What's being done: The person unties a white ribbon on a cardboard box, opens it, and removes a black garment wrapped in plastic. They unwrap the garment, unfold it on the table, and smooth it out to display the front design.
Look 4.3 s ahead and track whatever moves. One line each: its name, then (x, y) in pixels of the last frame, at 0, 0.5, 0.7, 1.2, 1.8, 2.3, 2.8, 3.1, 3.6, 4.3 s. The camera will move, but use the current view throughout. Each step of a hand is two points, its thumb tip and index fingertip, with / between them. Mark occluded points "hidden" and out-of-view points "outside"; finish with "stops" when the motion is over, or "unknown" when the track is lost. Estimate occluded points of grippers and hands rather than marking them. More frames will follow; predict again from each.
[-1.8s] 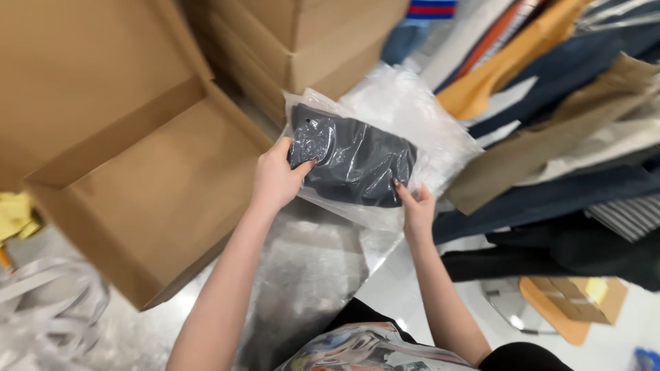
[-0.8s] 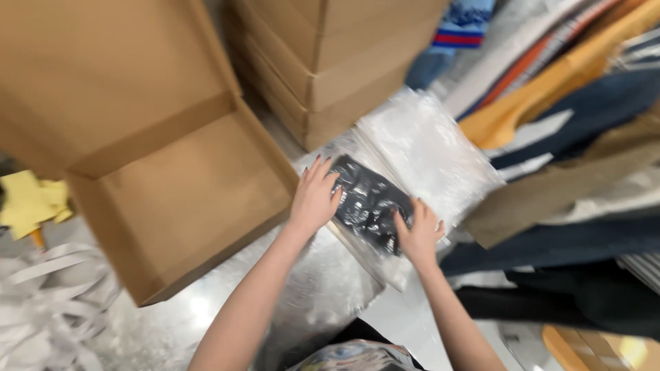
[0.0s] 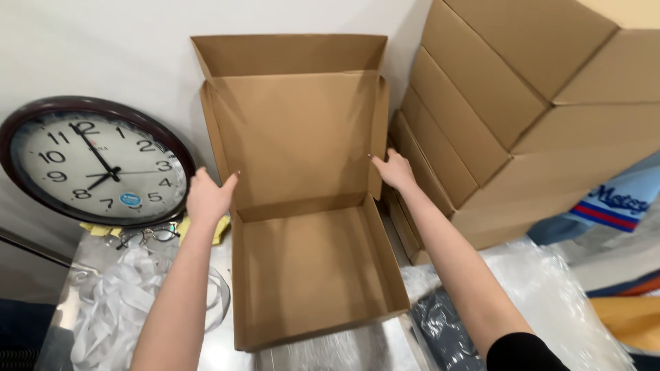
cardboard mailer box: (304, 211) (307, 213) (311, 227) (320, 273) (315, 286) (319, 291) (334, 269) (331, 269) (331, 265) (328, 260)
left hand: (234, 176)/(204, 172) (227, 188)/(228, 199) (232, 219)/(233, 222) (228, 356)/(211, 318) outside/(218, 336) (236, 328)/(226, 315) (280, 314)/(254, 309) (275, 313)/(250, 306) (199, 265)/(202, 254) (218, 280)/(183, 258)
right hand: (370, 159)/(386, 151) (384, 168)/(386, 185) (384, 191)/(390, 203) (424, 310)/(430, 266) (412, 341)/(420, 288) (402, 300)/(409, 284) (409, 273)/(425, 260) (404, 270)/(424, 265) (456, 215)/(453, 215) (434, 236)/(447, 214)

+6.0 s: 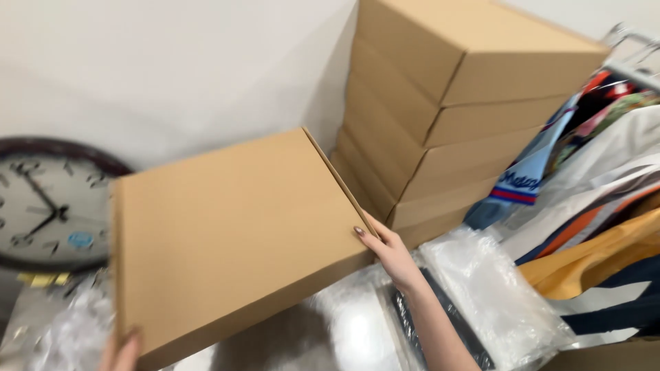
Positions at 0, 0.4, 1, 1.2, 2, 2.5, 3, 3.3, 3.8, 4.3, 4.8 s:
cardboard mailer box: (237, 242) (254, 63) (530, 12) (547, 6) outside hidden hidden hidden hidden hidden hidden
black garment: (438, 325) (438, 325) (438, 325) (438, 325) (438, 325) (438, 325) (419, 319) (372, 322) (341, 315) (329, 276) (277, 320)
clear plastic garment bag: (431, 325) (431, 325) (431, 325) (431, 325) (431, 325) (431, 325) (420, 326) (375, 331) (345, 323) (332, 285) (304, 317)
right hand: (358, 230)/(354, 211) (505, 80)/(503, 57) outside (631, 4)/outside (520, 12)/outside (478, 251)/(483, 241) (431, 318)/(440, 309) (384, 330)/(390, 311) (352, 315)/(365, 309) (332, 280)/(343, 271) (290, 329)/(290, 316)

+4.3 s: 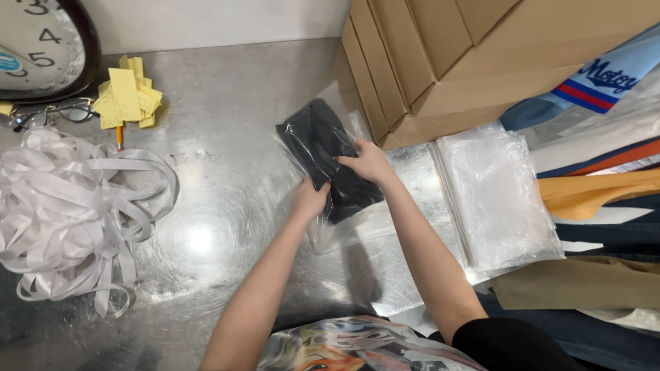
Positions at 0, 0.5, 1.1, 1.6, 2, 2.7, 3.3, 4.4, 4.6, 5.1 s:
black garment: (328, 158) (256, 201) (267, 196) (258, 133) (250, 117) (246, 109) (246, 109) (247, 113) (252, 114) (294, 192)
clear plastic garment bag: (330, 170) (282, 205) (297, 189) (285, 157) (282, 151) (265, 145) (250, 145) (267, 156) (272, 159) (263, 165)
left hand: (331, 183)/(316, 180) (204, 208)/(217, 214) (273, 221)/(245, 218) (234, 131)/(210, 106) (239, 171)/(257, 149) (288, 224)/(279, 215) (271, 211)/(266, 222) (190, 111)/(181, 105) (204, 118)/(197, 115) (212, 138)/(199, 122)
right hand: (331, 162)/(345, 154) (275, 209)/(277, 195) (373, 187)/(378, 188) (339, 216)/(337, 223) (331, 214)/(326, 227) (301, 201)/(301, 216) (275, 170)/(273, 154) (221, 103)/(244, 121) (234, 113)/(253, 123) (290, 189)/(303, 183)

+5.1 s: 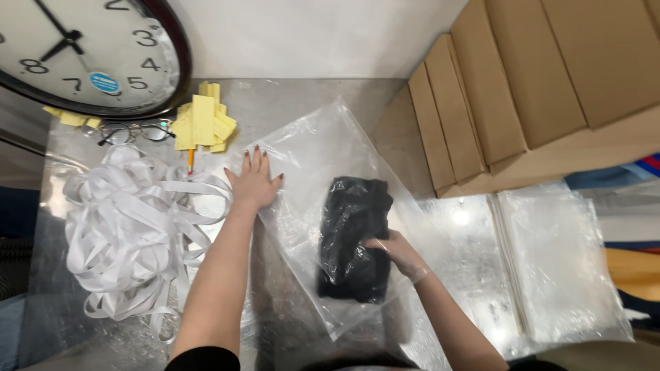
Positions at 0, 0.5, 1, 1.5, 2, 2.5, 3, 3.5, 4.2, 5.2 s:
black garment: (354, 239) (393, 275) (517, 334) (301, 278) (250, 302) (260, 287) stops
clear plastic garment bag: (330, 211) (328, 205) (334, 206) (336, 221) (336, 221) (330, 215) (379, 225) (397, 225) (378, 230) (377, 215)
left hand: (278, 174)/(265, 155) (284, 175)/(267, 152) (303, 211)/(284, 187) (234, 296)/(218, 281) (294, 305)/(292, 295) (336, 301)/(310, 276) (323, 310)/(336, 272) (357, 294)/(368, 288) (322, 211)/(329, 220) (360, 253)/(353, 223)
right hand: (357, 241)/(365, 231) (400, 280)/(404, 262) (528, 354)/(527, 324) (306, 297)/(307, 268) (358, 254)/(361, 240) (419, 238)/(428, 238) (482, 230)/(472, 226) (511, 233)/(503, 228) (423, 234)/(437, 217) (403, 245)/(419, 230)

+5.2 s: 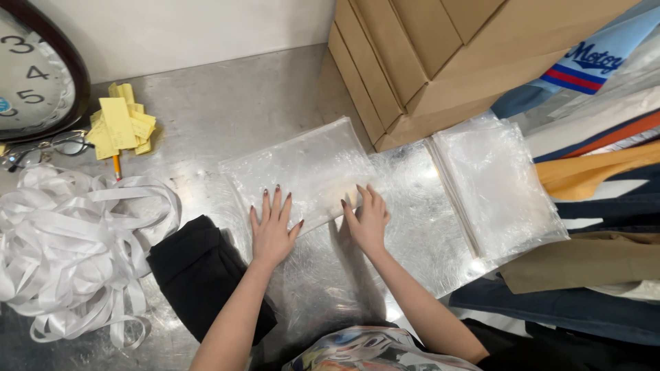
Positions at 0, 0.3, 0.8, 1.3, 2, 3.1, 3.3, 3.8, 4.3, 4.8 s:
black garment: (204, 283) (204, 283) (204, 283) (204, 283) (204, 283) (211, 288) (221, 276) (337, 209) (337, 208) (319, 213)
clear plastic garment bag: (301, 180) (305, 176) (346, 208) (396, 234) (523, 195) (506, 197) stops
left hand: (302, 222)/(290, 195) (303, 221)/(291, 194) (311, 224)/(297, 205) (338, 228)/(329, 210) (340, 232)/(335, 207) (201, 300)/(169, 306) (223, 285)/(195, 288) (336, 233)/(318, 212) (311, 246)/(308, 235) (266, 225)/(271, 230)
right hand: (342, 206)/(356, 189) (333, 217)/(336, 216) (372, 222)/(370, 226) (427, 239)/(419, 222) (496, 211)/(492, 208) (249, 276)/(248, 265) (244, 282)/(249, 267) (348, 215)/(367, 191) (350, 211)/(363, 194) (282, 248)/(273, 237)

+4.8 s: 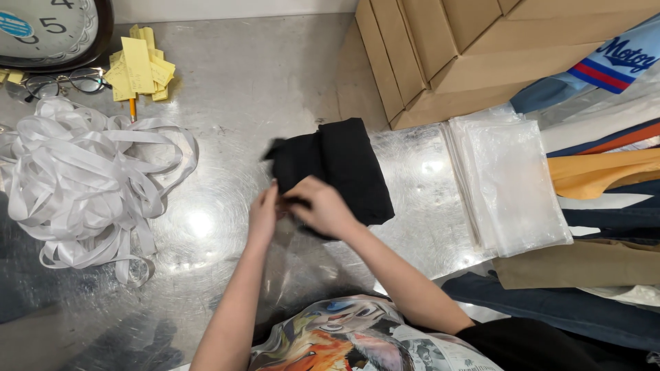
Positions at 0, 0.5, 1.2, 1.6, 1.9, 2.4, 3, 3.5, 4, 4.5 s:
black garment: (335, 177) (318, 188) (273, 213) (276, 214) (279, 214) (293, 209) (293, 208) (305, 211) (304, 210) (309, 206)
left hand: (281, 182)/(284, 190) (282, 204)/(274, 209) (191, 240)/(181, 241) (256, 211)/(231, 191) (271, 207)/(249, 186) (272, 206)/(249, 184) (270, 208)/(249, 185) (266, 209)/(241, 186) (337, 217)/(324, 191) (339, 216)/(326, 190)
right hand: (295, 206)/(288, 195) (336, 200)/(347, 165) (396, 197)/(394, 176) (315, 217)/(327, 177) (344, 210)/(344, 173) (421, 184)/(441, 164) (401, 188)/(403, 176) (452, 195)/(466, 186) (396, 190)/(411, 191) (447, 252)/(446, 257)

